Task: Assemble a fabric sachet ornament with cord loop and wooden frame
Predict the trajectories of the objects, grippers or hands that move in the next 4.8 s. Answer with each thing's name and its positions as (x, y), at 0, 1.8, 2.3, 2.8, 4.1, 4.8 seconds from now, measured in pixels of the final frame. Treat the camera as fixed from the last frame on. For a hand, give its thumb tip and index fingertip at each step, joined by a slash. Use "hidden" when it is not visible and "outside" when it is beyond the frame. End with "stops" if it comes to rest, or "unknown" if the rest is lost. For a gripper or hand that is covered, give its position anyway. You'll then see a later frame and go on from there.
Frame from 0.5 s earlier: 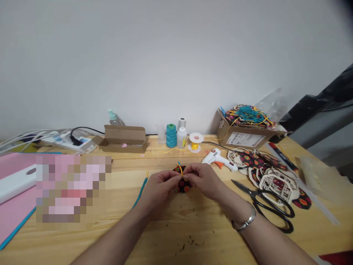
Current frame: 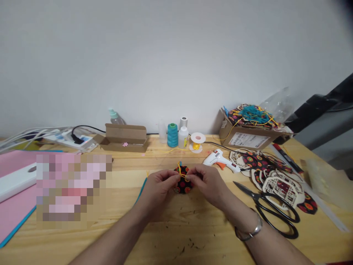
left hand: (182, 176)/(183, 179) (183, 176)/(182, 179) (183, 177)/(183, 179) (183, 177)/(183, 179) (186, 179)/(188, 185) (185, 178)/(187, 186)

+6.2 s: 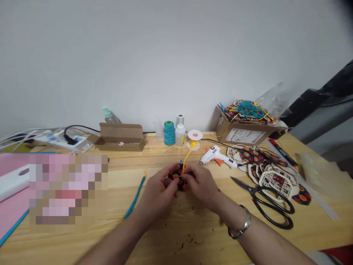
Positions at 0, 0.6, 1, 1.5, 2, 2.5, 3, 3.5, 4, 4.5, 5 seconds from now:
short yellow cord: (183, 170) (182, 170) (182, 169) (183, 175) (182, 179) (179, 176) (177, 173) (175, 171) (176, 174) (177, 171) (182, 174)
left hand: (179, 179)/(180, 165) (181, 181)/(186, 179) (180, 181)/(186, 180) (184, 183)/(184, 184) (186, 183)/(182, 190) (179, 176)/(178, 183) (177, 172)/(177, 178) (177, 170)/(178, 175) (178, 171)/(177, 176) (180, 172)/(180, 176) (183, 178)/(181, 187)
right hand: (185, 175)/(183, 178) (184, 177)/(181, 180) (183, 176)/(182, 178) (181, 180)/(186, 180) (180, 184)/(185, 181) (183, 179)/(183, 182) (176, 191)/(174, 197) (184, 169)/(183, 168) (180, 185)/(178, 189) (187, 172)/(183, 174) (180, 170)/(181, 177)

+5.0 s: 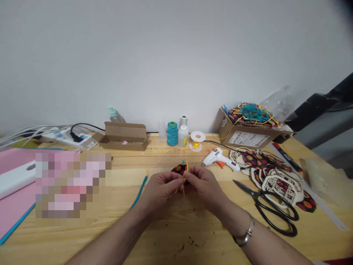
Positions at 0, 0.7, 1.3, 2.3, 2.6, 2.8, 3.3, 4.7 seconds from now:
left hand: (186, 179)/(184, 188) (184, 176)/(183, 183) (184, 176)/(182, 183) (184, 177)/(182, 185) (185, 178)/(184, 186) (185, 178)/(183, 186) (183, 179)/(183, 186) (182, 186)/(187, 184)
right hand: (183, 171)/(184, 178) (179, 185)/(177, 176) (180, 185)/(178, 176) (180, 185)/(179, 177) (181, 186)/(181, 178) (181, 184)/(183, 179) (184, 180)/(184, 182) (187, 176)/(187, 179)

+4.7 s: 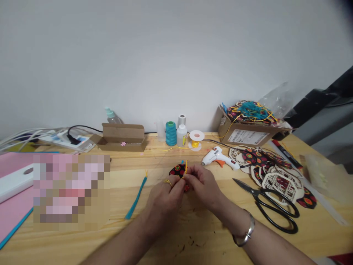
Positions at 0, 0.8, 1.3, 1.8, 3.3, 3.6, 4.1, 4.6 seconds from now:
short yellow cord: (185, 172) (183, 173) (182, 174) (180, 175) (180, 173) stops
left hand: (181, 186)/(186, 184) (183, 185)/(188, 170) (180, 184)/(187, 184) (183, 178)/(183, 182) (182, 177)/(180, 177) (181, 177)/(180, 177) (181, 176)/(178, 179) (181, 174)/(180, 173)
right hand: (185, 176)/(186, 178) (187, 177)/(184, 180) (185, 178)/(184, 182) (182, 178)/(180, 179) (181, 188)/(182, 194) (182, 189)/(181, 192) (183, 187)/(182, 190) (181, 186)/(184, 191)

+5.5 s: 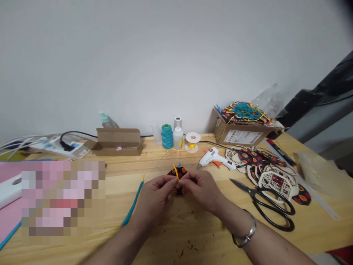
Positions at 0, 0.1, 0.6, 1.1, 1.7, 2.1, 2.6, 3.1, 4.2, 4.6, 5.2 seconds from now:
short yellow cord: (178, 177) (177, 178) (181, 178) (181, 180) (182, 180) (183, 177) (184, 174) (184, 175) (182, 175) (182, 176) (183, 178)
left hand: (180, 178)/(179, 182) (179, 178)/(179, 183) (182, 185)/(183, 191) (181, 182)/(182, 189) (182, 183)/(181, 192) (181, 181)/(179, 189) (181, 184)/(179, 188) (178, 187)/(185, 187) (181, 184)/(183, 183) (180, 185)/(183, 186) (182, 185)/(184, 186)
right hand: (181, 180)/(180, 187) (182, 180)/(181, 185) (176, 184)/(180, 183) (179, 184)/(177, 183) (178, 188)/(178, 184) (179, 184)/(182, 185) (185, 178)/(186, 182) (185, 179)/(184, 183) (184, 179)/(184, 186) stops

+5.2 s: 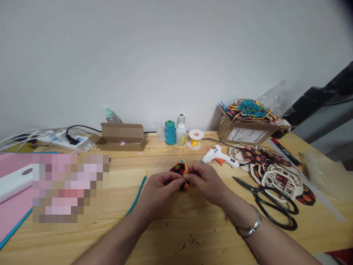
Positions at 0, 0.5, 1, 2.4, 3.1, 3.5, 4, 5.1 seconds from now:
short yellow cord: (186, 174) (185, 175) (184, 174) (179, 172) (184, 174) (186, 169) (186, 171) (186, 173)
left hand: (185, 180)/(187, 182) (185, 179)/(187, 184) (183, 178)/(183, 182) (181, 172)/(180, 175) (185, 178)/(187, 184) (185, 177)/(184, 186) (185, 177)/(185, 183) (181, 180)/(185, 182)
right hand: (186, 176)/(185, 181) (184, 177)/(185, 181) (183, 182)/(180, 181) (185, 179)/(181, 182) (184, 168)/(184, 181) (182, 177)/(184, 181) (184, 175)/(185, 180) (187, 172)/(187, 177)

